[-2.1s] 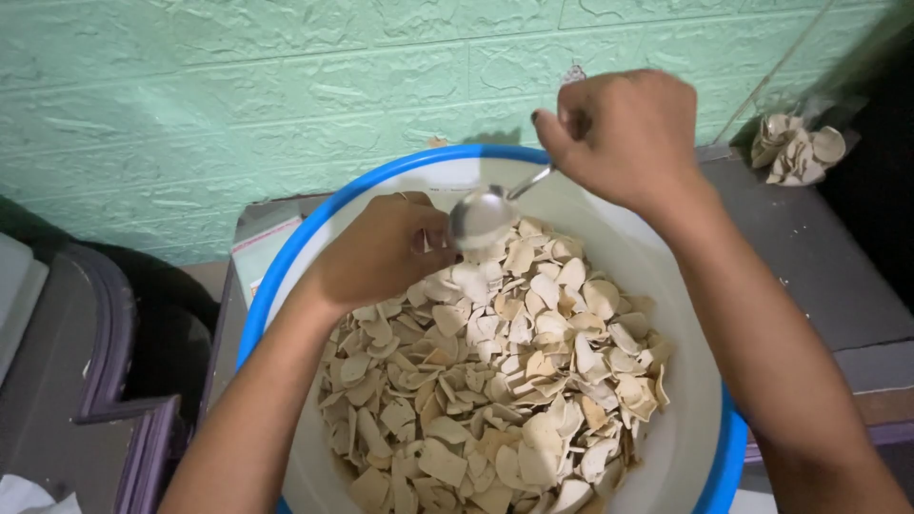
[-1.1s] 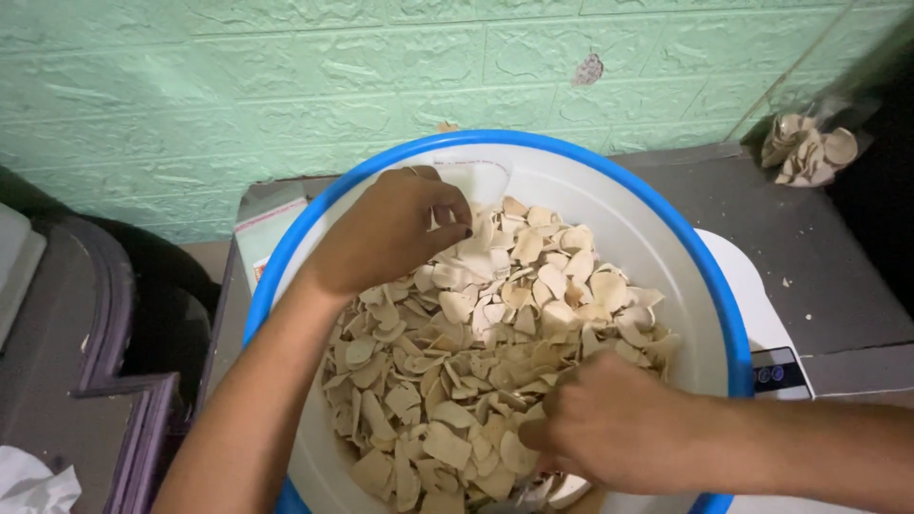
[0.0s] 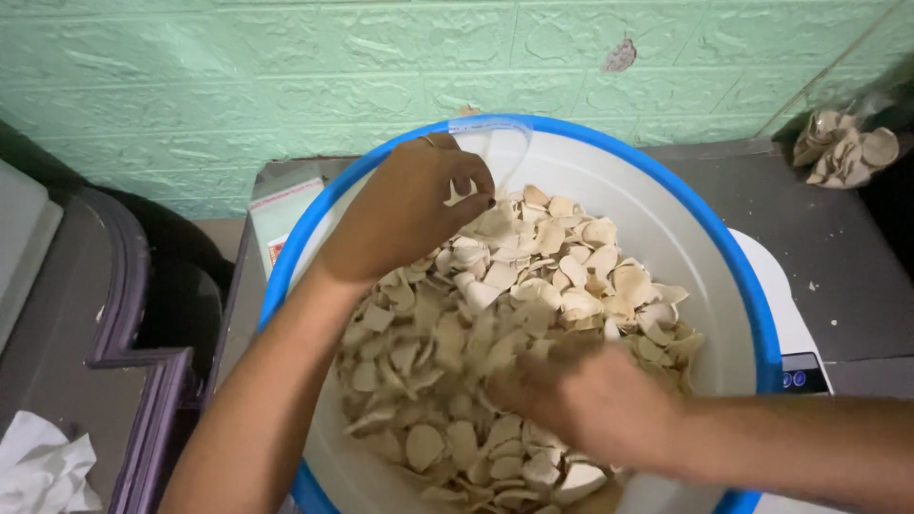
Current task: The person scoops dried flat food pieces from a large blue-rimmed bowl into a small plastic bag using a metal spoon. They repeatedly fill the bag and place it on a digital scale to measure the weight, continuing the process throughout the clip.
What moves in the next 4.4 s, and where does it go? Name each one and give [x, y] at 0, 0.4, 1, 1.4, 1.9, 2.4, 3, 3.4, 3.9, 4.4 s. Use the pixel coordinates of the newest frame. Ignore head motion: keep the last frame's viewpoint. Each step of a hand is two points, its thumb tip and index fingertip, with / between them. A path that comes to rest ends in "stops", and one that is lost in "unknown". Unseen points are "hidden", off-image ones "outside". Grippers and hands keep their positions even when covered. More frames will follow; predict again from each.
metal spoon: [542, 281] [543, 247] [587, 409] [575, 351] [630, 372] [635, 322] [526, 426] [500, 271] [442, 462] [427, 336]
small clear plastic bag: [486, 183] [471, 163] [483, 179] [484, 179] [481, 177] [483, 180] [481, 175] [476, 167] stops
left hand: [485, 201]/[491, 201] [488, 180]/[487, 178] [491, 187]/[492, 192] [489, 185]/[493, 187] [486, 184]/[487, 185] [484, 186]/[488, 183] [485, 180]/[489, 178] [476, 174]/[477, 166] [481, 167]/[483, 168] [481, 173]/[484, 173]
right hand: [518, 372]/[501, 392] [604, 253]/[627, 276] [640, 380]/[655, 397] [631, 339]/[665, 332] [684, 350]/[690, 358] [678, 306]/[717, 297] [549, 397]/[595, 390] [537, 284]/[571, 270] [482, 390]/[526, 419] [500, 295]/[497, 320]

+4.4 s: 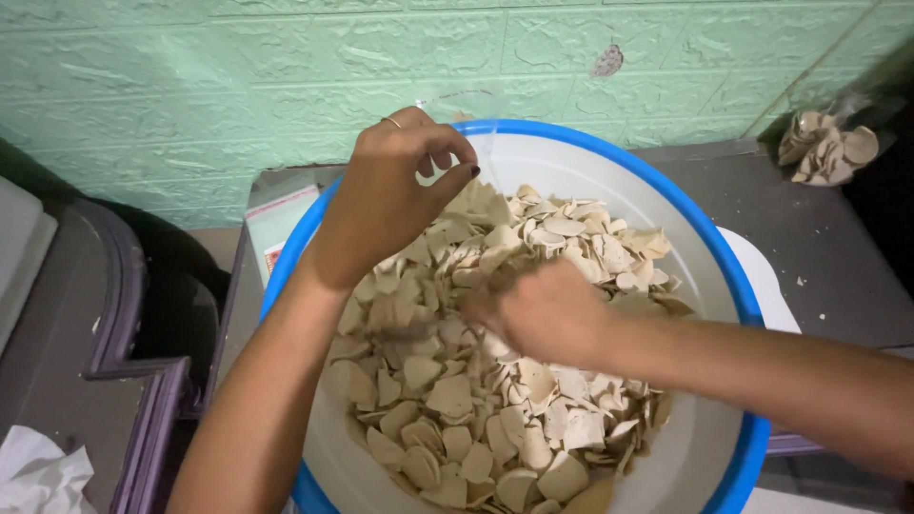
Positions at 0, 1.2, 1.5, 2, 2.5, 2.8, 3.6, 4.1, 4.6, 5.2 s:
metal spoon: [421, 331] [565, 268] [597, 265] [530, 296] [502, 330] [506, 340] [543, 293] [495, 334] [564, 287] [552, 179]
small clear plastic bag: [466, 163] [481, 178] [485, 190] [481, 234] [482, 237] [482, 239] [485, 240] [483, 241] [482, 240] [489, 261]
left hand: [470, 170]/[473, 170] [478, 178]/[476, 174] [476, 189]/[479, 189] [478, 224]/[473, 217] [483, 219]/[478, 211] [486, 220]/[478, 213] [487, 225]/[483, 212] [491, 222]/[485, 213] [485, 228]/[489, 233] [503, 249]/[506, 247]
right hand: [492, 289]/[490, 315] [624, 251]/[640, 232] [633, 256]/[664, 227] [576, 286]/[592, 269] [537, 319]/[553, 306] [535, 319]/[553, 303] [586, 281]/[609, 265] [523, 320]/[536, 308] [632, 244]/[620, 257] [587, 158]/[624, 138]

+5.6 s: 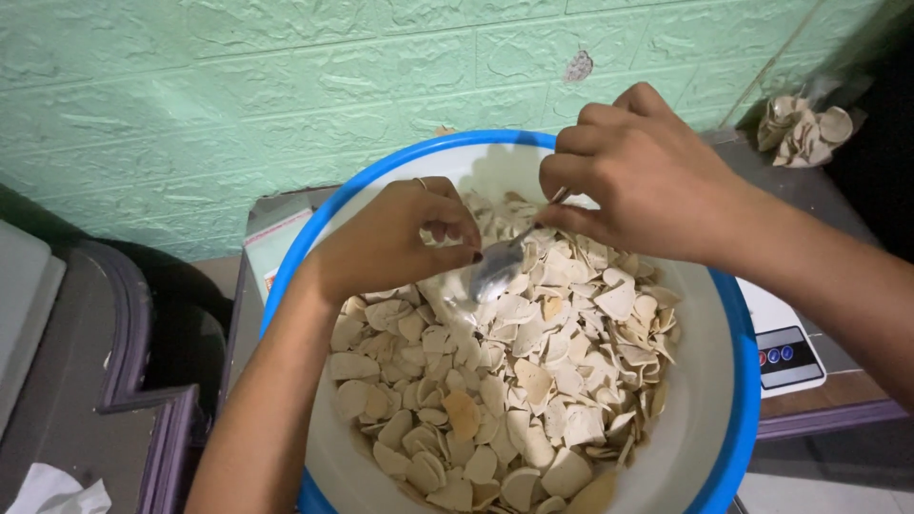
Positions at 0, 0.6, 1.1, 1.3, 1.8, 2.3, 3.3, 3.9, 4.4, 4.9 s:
metal spoon: [511, 253] [632, 262] [569, 358] [558, 346] [530, 331] [561, 338] [549, 210] [595, 219] [551, 360] [535, 358]
small clear plastic bag: [466, 271] [470, 267] [472, 262] [472, 262] [472, 264] [470, 265] [489, 285] [481, 274] stops
left hand: [477, 256]/[479, 254] [469, 261]/[470, 260] [469, 247]/[474, 247] [471, 247]/[472, 239] [471, 251]/[472, 243] [472, 252]/[477, 252] [489, 281]/[498, 281] [481, 268]/[489, 266] [479, 263]/[486, 259] [480, 261]/[487, 259]
right hand: [542, 217]/[566, 187] [689, 234]/[695, 217] [622, 339]/[638, 340] [597, 342]/[603, 337] [578, 321]/[579, 318] [608, 328]/[605, 324] [585, 190]/[598, 187] [651, 197]/[687, 193] [586, 339]/[594, 334] [576, 339]/[575, 344]

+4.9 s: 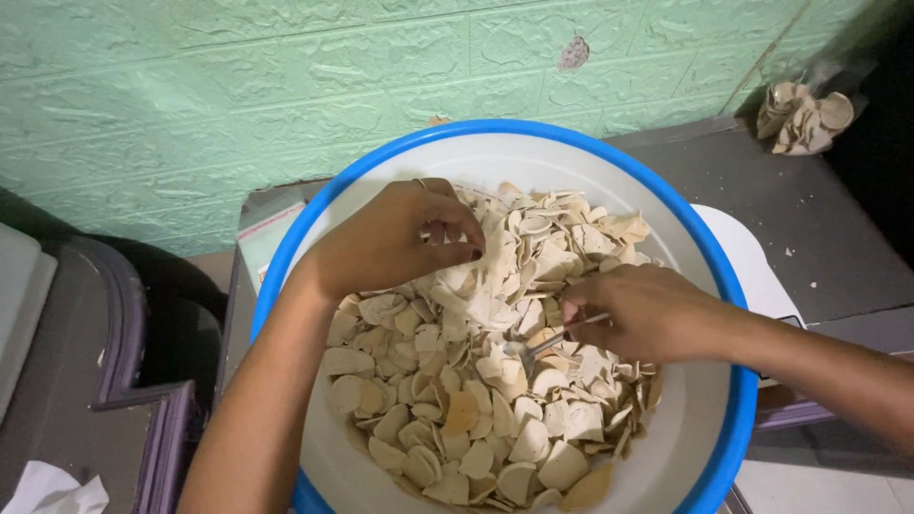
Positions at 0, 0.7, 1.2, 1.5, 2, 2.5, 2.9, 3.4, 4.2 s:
metal spoon: [534, 348] [546, 183] [515, 117] [420, 148] [489, 231] [712, 24] outside [662, 150] [585, 333]
small clear plastic bag: [477, 263] [483, 264] [479, 258] [490, 241] [480, 175] [490, 175] [510, 183] [494, 188] [503, 191]
left hand: [478, 252]/[485, 249] [480, 258]/[492, 255] [479, 246]/[488, 246] [488, 223]/[497, 221] [494, 266]/[477, 144] [523, 254]/[500, 149] [530, 241]/[524, 179] [520, 252]/[504, 195] [519, 259]/[506, 189]
right hand: [575, 329]/[574, 334] [599, 161]/[632, 148] [557, 103]/[596, 88] [504, 245]/[496, 211] [513, 195]/[502, 187] [656, 69]/[616, 88] [634, 65]/[583, 96] [739, 167]/[750, 150] [648, 325]/[665, 335]

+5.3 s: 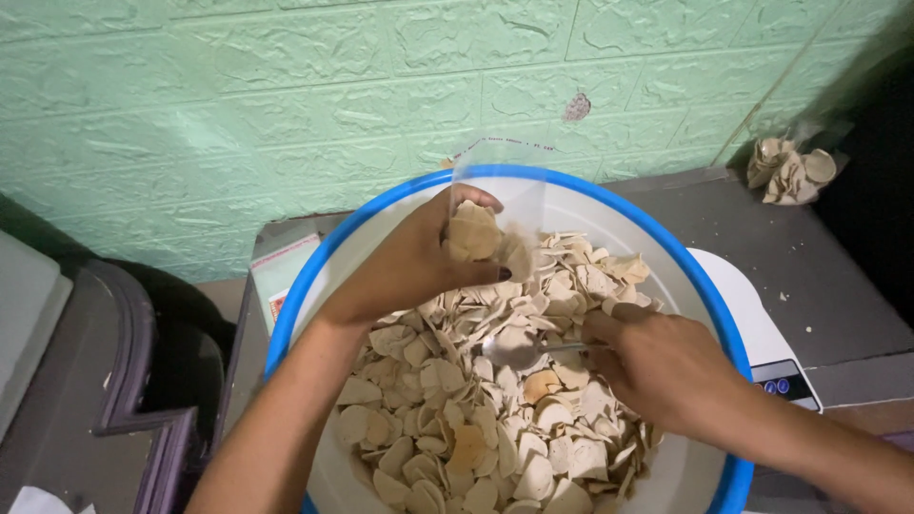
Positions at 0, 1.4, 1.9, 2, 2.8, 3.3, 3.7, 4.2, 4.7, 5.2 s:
metal spoon: [531, 347] [543, 348] [544, 336] [537, 336] [535, 348] [559, 345] [586, 319] [598, 219] [575, 236] [597, 199]
small clear plastic bag: [494, 220] [491, 219] [490, 220] [491, 220] [489, 221] [489, 224] [488, 233] [501, 271] [508, 282] [510, 266]
left hand: [506, 273]/[497, 218] [500, 280]/[490, 216] [499, 278]/[489, 214] [500, 280]/[490, 217] [499, 282]/[491, 213] [489, 281]/[487, 223] [488, 290]/[484, 226] [491, 329]/[496, 243] [494, 334]/[501, 246] [502, 313]/[511, 258]
right hand: [596, 351]/[595, 355] [599, 334]/[611, 345] [610, 339]/[619, 356] [592, 338]/[603, 348] [590, 343]/[572, 344] [609, 340]/[596, 334] [641, 319]/[632, 314] [662, 214]/[667, 209] [622, 230]/[627, 219] [670, 197]/[678, 207]

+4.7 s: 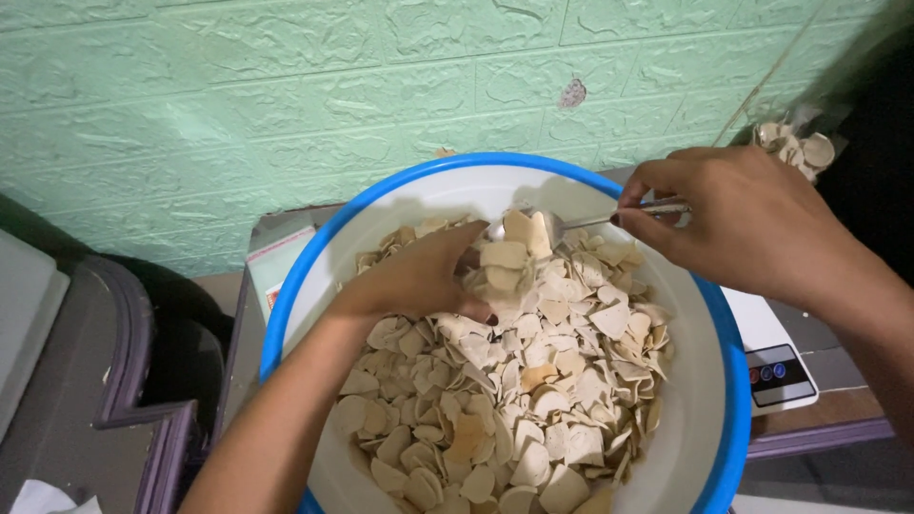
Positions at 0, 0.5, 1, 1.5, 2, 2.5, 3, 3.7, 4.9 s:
metal spoon: [574, 224] [596, 186] [594, 247] [624, 155] [554, 212] [571, 134] [575, 133] [873, 93] [800, 179]
small clear plastic bag: [507, 271] [509, 255] [489, 214] [487, 204] [503, 228] [491, 222] [504, 237] [787, 203] [690, 311]
left hand: [493, 324]/[499, 236] [501, 303]/[509, 248] [504, 270]/[507, 227] [511, 258]/[501, 185] [518, 287]/[516, 216] [514, 269]/[505, 209] [528, 303]/[522, 214] [443, 288]/[458, 231] [432, 289]/[444, 255]
right hand: [621, 217]/[626, 206] [669, 183]/[677, 193] [659, 250]/[685, 240] [710, 176]/[739, 175] [638, 202]/[668, 211] [600, 223]/[600, 211] [558, 221]/[553, 211] [835, 188]/[841, 185] [794, 229]/[761, 236]

